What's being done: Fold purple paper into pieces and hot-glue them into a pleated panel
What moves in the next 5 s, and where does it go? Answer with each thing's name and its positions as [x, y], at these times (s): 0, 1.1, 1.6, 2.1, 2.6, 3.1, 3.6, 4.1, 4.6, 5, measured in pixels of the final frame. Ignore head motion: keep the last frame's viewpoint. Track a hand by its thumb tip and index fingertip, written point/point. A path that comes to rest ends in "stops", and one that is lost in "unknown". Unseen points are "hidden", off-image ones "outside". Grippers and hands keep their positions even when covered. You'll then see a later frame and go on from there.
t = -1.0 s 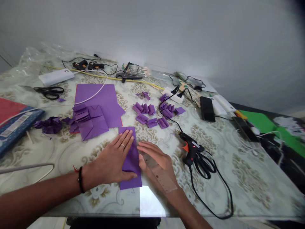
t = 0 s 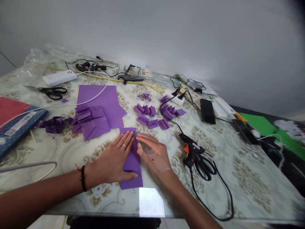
clear plastic ruler: [153, 155] [163, 197] [160, 218] [161, 226] [162, 215] [164, 210] [164, 215] [163, 225] outside [169, 221]
left hand: [139, 177]/[134, 138] [136, 167]/[139, 143] [135, 165]/[140, 144] [135, 165]/[140, 146] [137, 178]/[146, 158] [136, 181]/[146, 158] [136, 180]/[146, 158] [136, 182]/[146, 158] [137, 181]/[145, 157] [136, 174]/[142, 152]
right hand: [138, 144]/[133, 139] [145, 175]/[140, 166] [152, 207]/[146, 199] [156, 220]/[149, 207] [152, 205]/[147, 194] [148, 189]/[146, 187] [151, 195]/[148, 195] [154, 209]/[151, 209] [157, 216]/[155, 218] [161, 206]/[158, 205]

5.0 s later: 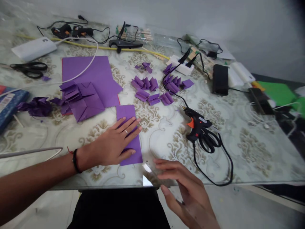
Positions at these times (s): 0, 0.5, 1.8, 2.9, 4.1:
clear plastic ruler: [168, 192] [169, 186] [167, 169] [163, 156] [164, 156]
left hand: [135, 151]/[141, 131] [136, 154]/[145, 136] [127, 149]/[133, 144] stops
right hand: [160, 179]/[157, 178] [149, 164]/[144, 159] [145, 147]/[139, 143] [144, 136]/[141, 133] [145, 136]/[141, 132]

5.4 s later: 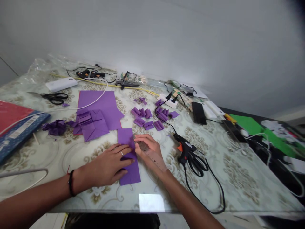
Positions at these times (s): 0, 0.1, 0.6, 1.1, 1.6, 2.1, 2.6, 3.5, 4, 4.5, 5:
purple paper strip: [128, 156] [128, 156] [128, 156] [127, 163] [133, 165] [136, 155] [133, 152] [133, 150] [136, 156] [141, 168] [134, 161]
clear plastic ruler: [152, 156] [152, 157] [145, 139] [150, 159] [154, 169] stops
left hand: [126, 170]/[134, 163] [125, 170]/[135, 163] [125, 168]/[134, 161] [122, 154]/[129, 148] [124, 149]/[125, 130] [131, 139]/[126, 125] [135, 143]/[132, 138] [128, 138]/[125, 127] [133, 143]/[126, 126] [132, 143]/[131, 143] [134, 146]/[133, 139]
right hand: [136, 145]/[133, 142] [135, 144]/[133, 142] [131, 131]/[130, 129] [157, 151]/[143, 144] [134, 148]/[130, 136] [145, 140]/[146, 134] [142, 140]/[143, 140] [142, 142]/[141, 132] [143, 141]/[138, 137] [144, 142]/[141, 141] [141, 144]/[139, 137]

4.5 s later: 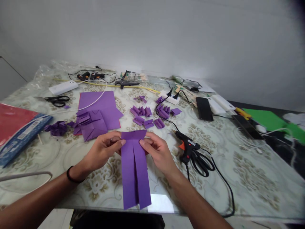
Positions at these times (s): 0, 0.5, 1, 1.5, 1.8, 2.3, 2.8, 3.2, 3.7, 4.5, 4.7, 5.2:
purple paper strip: [135, 167] [130, 159] [129, 163] [129, 165] [129, 161] [126, 153] [126, 168] [126, 172] [119, 150] [123, 149] [126, 148] [128, 157]
left hand: [127, 142]/[127, 141] [129, 145]/[129, 137] [130, 144]/[129, 148] [129, 144]/[127, 153] [131, 145]/[118, 155] [129, 144]/[128, 146] unknown
right hand: [139, 140]/[137, 139] [136, 142]/[135, 136] [133, 143]/[136, 148] [133, 143]/[133, 147] [136, 139]/[135, 142] [132, 143]/[135, 150] [134, 145]/[134, 149] [132, 147]/[133, 150] [139, 143]/[135, 131] [131, 159]/[127, 159] [133, 156]/[136, 159] [130, 156]/[130, 139]

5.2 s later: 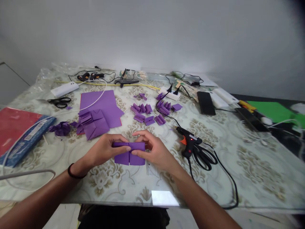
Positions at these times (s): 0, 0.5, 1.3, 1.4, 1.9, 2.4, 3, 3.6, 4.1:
purple paper strip: [130, 153] [132, 150] [128, 144] [128, 143] [130, 148] [130, 153] [135, 157] [134, 162] [134, 162]
folded purple paper square: [96, 125] [96, 125] [96, 125] [96, 125] [96, 125] [96, 125] [96, 125] [102, 139] [102, 142]
small pleated purple paper piece: [85, 118] [85, 118] [85, 118] [85, 118] [85, 118] [85, 118] [84, 117] [92, 126] [91, 127]
left hand: [132, 148]/[130, 149] [132, 145]/[117, 153] [131, 143]/[131, 145] [131, 142]/[131, 144] [134, 147]/[133, 149] [134, 152]/[132, 156] [92, 112]/[91, 107] [94, 121]/[96, 117] [92, 122]/[94, 118]
right hand: [131, 152]/[131, 136] [136, 140]/[137, 146] [133, 144]/[137, 149] [132, 145]/[137, 150] [134, 141]/[139, 148] [136, 139]/[135, 144] [135, 144]/[132, 145] [105, 136]/[97, 127] [104, 140]/[95, 136]

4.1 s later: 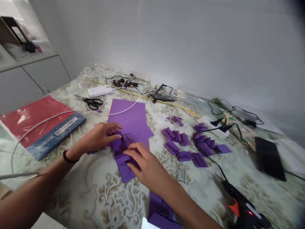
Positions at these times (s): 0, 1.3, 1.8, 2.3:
purple paper strip: [162, 213] hidden [167, 208] hidden
folded purple paper square: [128, 165] [136, 168] stops
small pleated purple paper piece: [120, 142] [123, 153] [133, 165] [133, 165]
left hand: [122, 137]/[123, 131] [125, 134]/[125, 132] [159, 208]/[172, 191] unknown
right hand: [130, 162]/[122, 154] outside/[133, 227] unknown

